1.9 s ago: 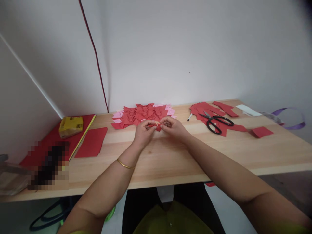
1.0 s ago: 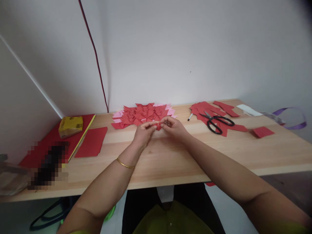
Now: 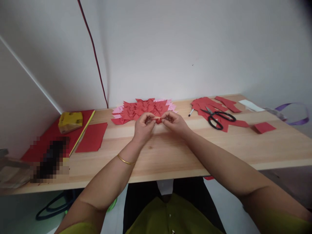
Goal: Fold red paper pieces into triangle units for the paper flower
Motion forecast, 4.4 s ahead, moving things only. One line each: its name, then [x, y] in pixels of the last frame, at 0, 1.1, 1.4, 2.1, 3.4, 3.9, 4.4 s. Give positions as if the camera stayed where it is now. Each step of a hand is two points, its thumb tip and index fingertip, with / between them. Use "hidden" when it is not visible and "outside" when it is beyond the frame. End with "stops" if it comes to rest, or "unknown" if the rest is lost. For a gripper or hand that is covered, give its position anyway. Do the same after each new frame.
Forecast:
left hand: [156, 121]/[154, 117] [161, 122]/[159, 124] [159, 120]/[159, 123] [160, 123]/[158, 124] [160, 121]/[159, 122] [157, 119]/[155, 119] [160, 123]/[159, 123]

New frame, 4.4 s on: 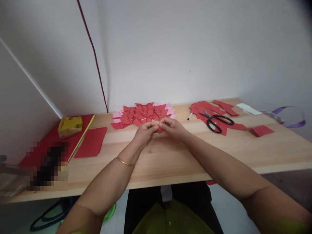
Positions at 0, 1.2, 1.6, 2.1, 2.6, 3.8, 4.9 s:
folded red paper piece: [159, 128] [157, 125] [158, 125] [157, 123] [160, 127] [156, 123] [156, 122]
left hand: [160, 126]/[159, 127] [159, 124]/[157, 126] [159, 124]/[158, 126] [154, 119]/[156, 123] [162, 128]/[161, 129] [158, 125]/[155, 124] [153, 120]/[152, 120]
right hand: [160, 124]/[162, 127] [160, 124]/[161, 127] [161, 123]/[161, 127] [161, 122]/[163, 125] [160, 124]/[162, 127] [168, 115]/[168, 118] [160, 124]/[160, 125]

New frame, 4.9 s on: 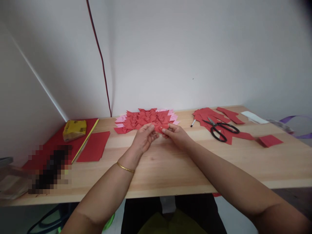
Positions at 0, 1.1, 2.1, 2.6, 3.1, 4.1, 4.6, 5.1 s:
white pen with black ends: [193, 123] [193, 123] [193, 123] [188, 120] [179, 111] [174, 123] [174, 127] [170, 128]
left hand: [155, 126]/[155, 127] [154, 126]/[150, 129] [160, 130]/[154, 129] [159, 130]/[153, 130] [157, 129]/[151, 133] [159, 129]/[156, 129] [162, 133]/[160, 130] [164, 135]/[163, 133]
right hand: [162, 130]/[163, 131] [164, 128]/[165, 129] [166, 125]/[166, 126] [189, 126]/[189, 122] [180, 121]/[181, 116] [176, 123]/[168, 122] [167, 129]/[163, 127] [165, 131]/[163, 132]

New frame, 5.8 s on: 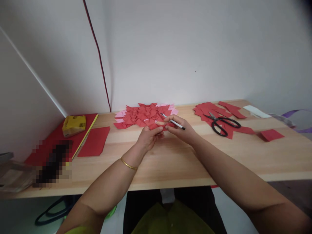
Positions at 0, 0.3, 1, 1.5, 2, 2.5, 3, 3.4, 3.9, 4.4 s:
white pen with black ends: [173, 122] [180, 116] [181, 131] [180, 133] [180, 133] [180, 133] [179, 133] [180, 132] [179, 133] [182, 131]
right hand: [166, 128]/[165, 123] [179, 118]/[170, 110] [167, 126]/[163, 124] [164, 127]/[163, 127] [164, 127]/[162, 128] [164, 127]/[162, 128] [164, 127]/[162, 128] [163, 128]/[162, 128] [164, 127]/[162, 127] [165, 126]/[165, 128]

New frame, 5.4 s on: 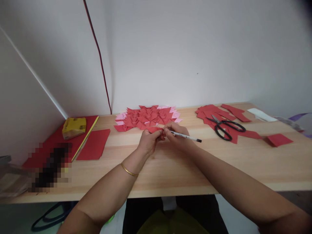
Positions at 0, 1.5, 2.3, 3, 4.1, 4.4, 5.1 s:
folded red paper piece: [156, 129] [155, 129] [155, 129] [156, 129] [157, 128] [158, 129] [162, 127]
white pen with black ends: [184, 136] [182, 134] [183, 134] [183, 133] [196, 127] [199, 125] [199, 125]
left hand: [164, 131]/[163, 132] [164, 131]/[163, 133] [164, 130]/[164, 132] [164, 131]/[164, 132] [161, 129]/[156, 134] [163, 132]/[162, 132] [156, 125]/[154, 125]
right hand: [165, 130]/[165, 132] [165, 130]/[163, 132] [167, 129]/[166, 131] [166, 130]/[165, 131] [185, 115]/[182, 112] [165, 131]/[165, 129] [170, 125]/[171, 127]

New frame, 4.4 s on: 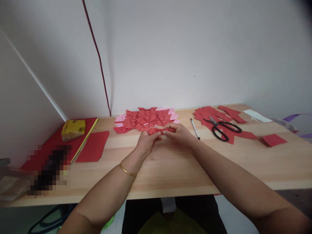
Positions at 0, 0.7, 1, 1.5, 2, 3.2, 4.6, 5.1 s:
folded red paper piece: [157, 131] [161, 128] [161, 127] [161, 125] [161, 124] [158, 130] [161, 127] [161, 130]
left hand: [162, 133]/[160, 133] [154, 126]/[153, 126] [153, 125]/[152, 127] [152, 124]/[152, 128] [150, 123]/[150, 121] [160, 130]/[157, 131] [149, 123]/[148, 126] [153, 124]/[152, 129]
right hand: [163, 132]/[163, 131] [168, 126]/[169, 128] [169, 124]/[171, 126] [172, 121]/[172, 121] [172, 120]/[172, 121] [168, 128]/[167, 124] [171, 126]/[170, 129] [170, 128]/[169, 131]

